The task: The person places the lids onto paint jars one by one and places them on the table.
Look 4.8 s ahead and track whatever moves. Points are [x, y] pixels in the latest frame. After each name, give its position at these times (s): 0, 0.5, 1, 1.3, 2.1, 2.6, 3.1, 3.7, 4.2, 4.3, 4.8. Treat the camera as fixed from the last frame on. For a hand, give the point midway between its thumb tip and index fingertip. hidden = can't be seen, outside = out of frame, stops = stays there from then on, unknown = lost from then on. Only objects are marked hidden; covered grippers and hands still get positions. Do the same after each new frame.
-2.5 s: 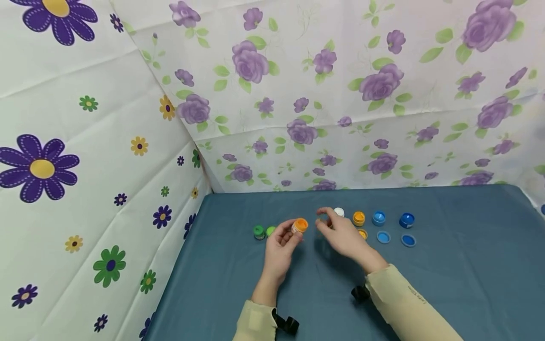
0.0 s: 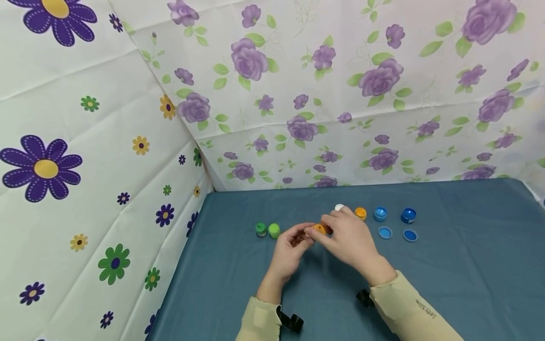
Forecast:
orange paint jar: [314, 231] [309, 230] [314, 235] [313, 234] [312, 232] [311, 232] [311, 233] [299, 230] [293, 230] stops
orange jar lid: [320, 229] [314, 228] [322, 232] [318, 234] [317, 229] [317, 228] [315, 230] [300, 227] [293, 228] stops
left hand: [311, 229] [306, 225] [314, 232] [313, 232] [311, 232] [312, 233] [311, 234] [301, 226] [293, 228] stops
right hand: [314, 233] [310, 227] [315, 235] [315, 230] [312, 228] [311, 228] [308, 229] [334, 220] [338, 224] [337, 225] [336, 228]

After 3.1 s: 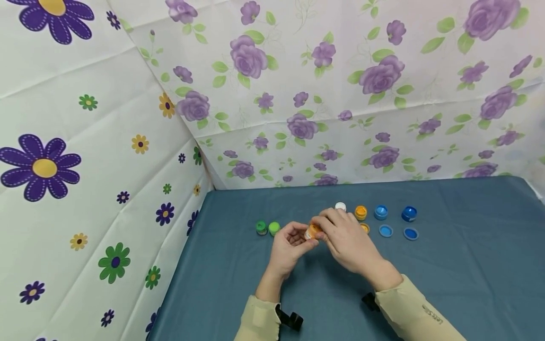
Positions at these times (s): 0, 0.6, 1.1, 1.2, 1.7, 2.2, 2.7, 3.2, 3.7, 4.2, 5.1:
orange paint jar: [311, 232] [299, 228] [293, 229] stops
orange jar lid: [315, 229] [300, 225] [293, 226] stops
white paint jar: [341, 207] [341, 207] [341, 207] [341, 207] [341, 207] [341, 207] [341, 207] [341, 209] [333, 208] [313, 220] [314, 226]
left hand: [311, 233] [301, 224] [293, 227] [292, 227] [290, 227] [300, 215] [333, 206] [337, 207] [331, 205] [314, 217] [311, 223]
right hand: [308, 228] [334, 218] [338, 222] [337, 223] [336, 226] [347, 224] [358, 222] [359, 222] [354, 231] [339, 226] [335, 227]

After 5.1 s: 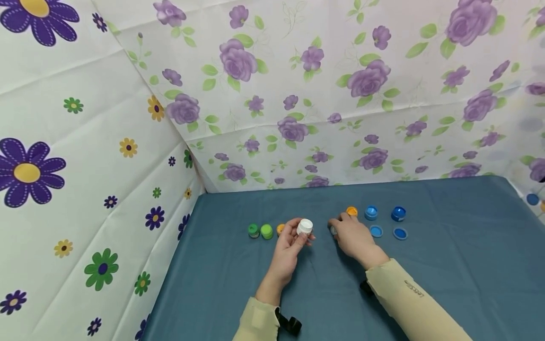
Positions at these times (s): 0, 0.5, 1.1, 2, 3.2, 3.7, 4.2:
white paint jar: [305, 227] [310, 229] [316, 234] [317, 238] stops
white jar lid: [333, 229] [336, 220] [331, 229] [323, 236] stops
left hand: [303, 224] [306, 225] [311, 230] [314, 233] stops
right hand: [327, 228] [326, 215] [323, 225] [318, 234] stops

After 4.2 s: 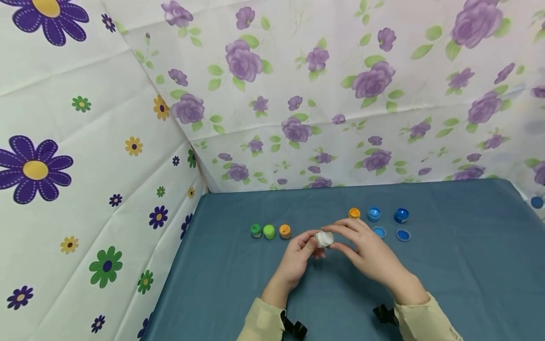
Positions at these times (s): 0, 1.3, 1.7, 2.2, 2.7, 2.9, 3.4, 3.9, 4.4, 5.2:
white paint jar: [321, 240] [322, 242] [320, 242] [309, 235] [303, 227] stops
white jar lid: [326, 238] [329, 241] [325, 240] [310, 233] [303, 224] stops
left hand: [318, 233] [320, 243] [320, 240] [311, 233] [302, 224] [301, 227] [300, 229] [300, 229] [322, 216] [351, 213]
right hand: [323, 237] [324, 243] [321, 242] [334, 228] [339, 231] [338, 234] [339, 238] [339, 238] [362, 234] [366, 233]

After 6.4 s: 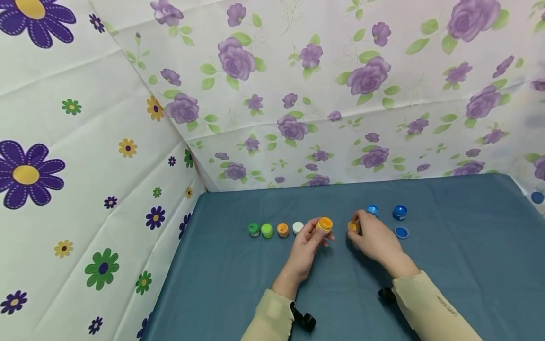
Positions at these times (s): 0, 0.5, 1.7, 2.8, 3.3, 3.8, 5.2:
yellow paint jar: [324, 226] [327, 228] [331, 234] stops
yellow jar lid: [353, 226] [333, 222] [338, 230] [338, 231] [344, 233] stops
left hand: [322, 222] [321, 222] [327, 228] [328, 228] [333, 233] [329, 232] [329, 236]
right hand: [343, 222] [330, 226] [333, 230] [334, 231] stops

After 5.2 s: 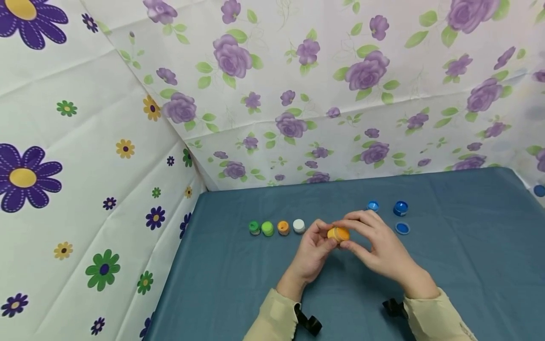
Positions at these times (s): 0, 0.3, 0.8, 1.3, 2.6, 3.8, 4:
yellow paint jar: [334, 234] [333, 234] [330, 230] [322, 220] [313, 227] stops
yellow jar lid: [342, 234] [341, 233] [335, 228] [322, 217] [313, 223] stops
left hand: [329, 234] [327, 235] [327, 228] [322, 218] [351, 207] [362, 205] [361, 205]
right hand: [333, 232] [335, 235] [342, 238] [367, 220] [379, 225] [367, 225] [368, 224]

